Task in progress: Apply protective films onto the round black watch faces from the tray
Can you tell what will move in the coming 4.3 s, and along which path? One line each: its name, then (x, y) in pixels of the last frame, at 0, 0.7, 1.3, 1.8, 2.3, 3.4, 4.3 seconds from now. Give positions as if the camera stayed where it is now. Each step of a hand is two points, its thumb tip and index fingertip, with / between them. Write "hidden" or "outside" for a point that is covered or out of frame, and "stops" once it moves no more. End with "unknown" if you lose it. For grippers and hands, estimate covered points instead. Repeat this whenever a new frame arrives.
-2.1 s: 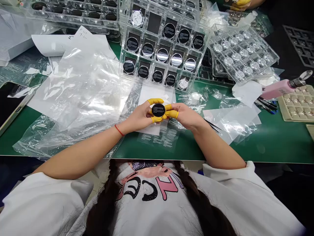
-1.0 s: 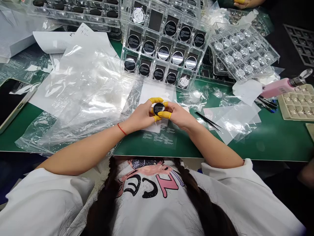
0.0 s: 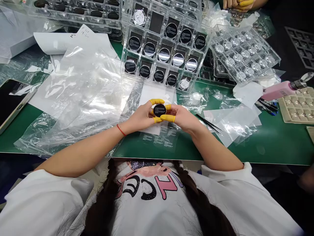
round black watch face: (159, 110) (160, 111) (159, 110) (159, 111) (160, 111) (162, 112) outside
right hand: (158, 119)/(158, 114) (157, 116)/(158, 112) (162, 115)/(159, 115) (162, 115)/(161, 114) (161, 116)/(162, 114) (159, 114)/(159, 111) (149, 3)/(145, 2)

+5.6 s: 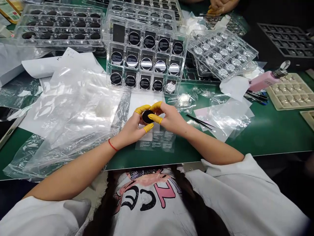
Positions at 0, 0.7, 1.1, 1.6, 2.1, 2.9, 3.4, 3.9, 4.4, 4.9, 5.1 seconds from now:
round black watch face: (148, 117) (145, 116) (146, 118) (145, 116) (144, 115) (144, 114) (142, 112) (144, 113) (138, 108) stops
small white wiping cloth: (184, 100) (148, 118) (141, 115) (145, 110) (144, 109) (143, 115) (148, 120) (148, 113) (166, 105) (184, 98) (184, 98)
left hand: (155, 125)/(150, 107) (151, 125)/(147, 110) (152, 126)/(148, 112) (153, 124)/(147, 110) (153, 124)/(146, 109) (153, 124)/(146, 109) (152, 120)/(143, 106) (153, 120)/(145, 107) (147, 115)/(137, 102) stops
right hand: (150, 115)/(151, 113) (150, 116)/(150, 115) (146, 115)/(144, 115) (147, 111)/(147, 110) (147, 109)/(146, 109) (146, 116)/(142, 116) (152, 118)/(147, 119) (152, 112)/(147, 113) (164, 104)/(160, 105) (158, 107)/(157, 108) (159, 107)/(160, 108)

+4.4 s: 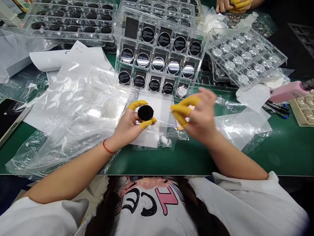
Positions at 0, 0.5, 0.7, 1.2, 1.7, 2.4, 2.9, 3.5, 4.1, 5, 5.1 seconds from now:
round black watch face: (145, 113) (146, 114) (146, 113) (154, 118) stops
small white wiping cloth: (173, 112) (194, 107) stops
white and orange scraper card: (181, 125) (181, 125) (181, 125) hidden hidden hidden hidden hidden hidden (191, 120) (175, 117)
clear protective film with white text: hidden (164, 112) (163, 113) (154, 119) (155, 120) (155, 121) (155, 121) (155, 121) (155, 120) stops
left hand: (155, 121)/(145, 105) (153, 124)/(148, 106) (154, 123)/(145, 104) (159, 130)/(155, 110) (160, 130)/(157, 111) (160, 132)/(157, 112) (161, 132)/(157, 112) (160, 132)/(157, 112) (161, 131)/(158, 112) (159, 129)/(155, 112) (159, 129)/(155, 112)
right hand: (174, 112)/(170, 112) (167, 113)/(165, 114) (168, 114)/(168, 115) (157, 114)/(161, 116) (157, 114)/(160, 117) (156, 116)/(161, 118) (158, 115)/(161, 118) (159, 116)/(161, 118) (158, 115)/(160, 118) (187, 119)/(193, 118) (176, 118)/(180, 115)

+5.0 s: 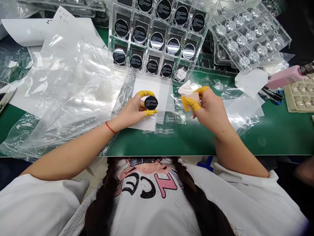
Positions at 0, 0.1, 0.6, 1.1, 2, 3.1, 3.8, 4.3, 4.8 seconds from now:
round black watch face: (151, 103) (151, 103) (149, 100) (150, 102) (149, 104) (150, 103) (150, 102) (151, 103) (155, 109)
white and orange scraper card: (189, 102) (173, 98) (169, 90) (163, 97) (152, 100) (151, 113) (153, 112) (178, 100) (182, 99)
clear protective film with white text: (151, 103) (151, 103) (149, 100) (150, 102) (149, 105) (150, 103) (150, 102) (151, 103) (155, 109)
left hand: (156, 113)/(153, 96) (157, 113)/(153, 96) (157, 110)/(150, 92) (157, 111)/(151, 94) (157, 113)/(153, 97) (153, 116)/(152, 98) (156, 115)/(152, 97) (157, 113)/(152, 96) (160, 119)/(156, 101)
right hand: (185, 102)/(191, 102) (174, 99)/(178, 96) (163, 91)/(169, 91) (163, 99)/(164, 101) (157, 103)/(154, 101) (160, 111)/(152, 112) (163, 109)/(153, 111) (180, 97)/(179, 94) (156, 112)/(158, 110)

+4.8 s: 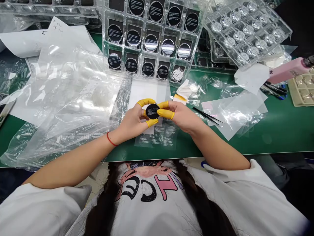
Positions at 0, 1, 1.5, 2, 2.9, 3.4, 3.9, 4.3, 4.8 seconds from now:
round black watch face: (153, 111) (151, 111) (153, 112) (153, 113) (152, 111) (151, 110) (152, 111) (153, 109) outside
left hand: (158, 121)/(153, 104) (158, 120)/(152, 103) (158, 123)/(155, 104) (157, 124)/(155, 105) (158, 121)/(152, 103) (157, 119)/(151, 103) (158, 121)/(153, 104) (157, 120)/(152, 98) (150, 108)/(150, 101)
right hand: (153, 115)/(155, 113) (154, 119)/(153, 113) (158, 118)/(157, 118) (155, 117)/(156, 119) (152, 113)/(153, 113) (153, 114)/(152, 114) (149, 117)/(149, 112) (150, 106)/(152, 111) outside

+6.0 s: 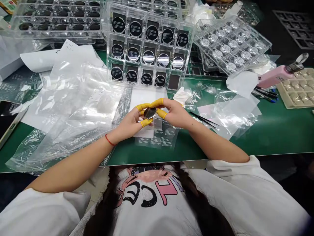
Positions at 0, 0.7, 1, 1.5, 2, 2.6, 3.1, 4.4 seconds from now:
round black watch face: (150, 113) (147, 115) (148, 115) (147, 114) (147, 113) (144, 111) stops
small white wiping cloth: (183, 96) (183, 96) (183, 96) (180, 97) (177, 98) (145, 107) (145, 113) hidden
left hand: (155, 120)/(153, 107) (152, 115)/(154, 125) (154, 123)/(152, 105) (153, 122)/(148, 105) (155, 122)/(146, 107) (152, 120)/(145, 104) stops
right hand: (158, 111)/(149, 108) (151, 116)/(151, 113) (157, 112)/(150, 113) (170, 97)/(167, 96) (179, 99)/(177, 98) (148, 109)/(145, 108) (148, 113)/(145, 111) (157, 100)/(159, 101)

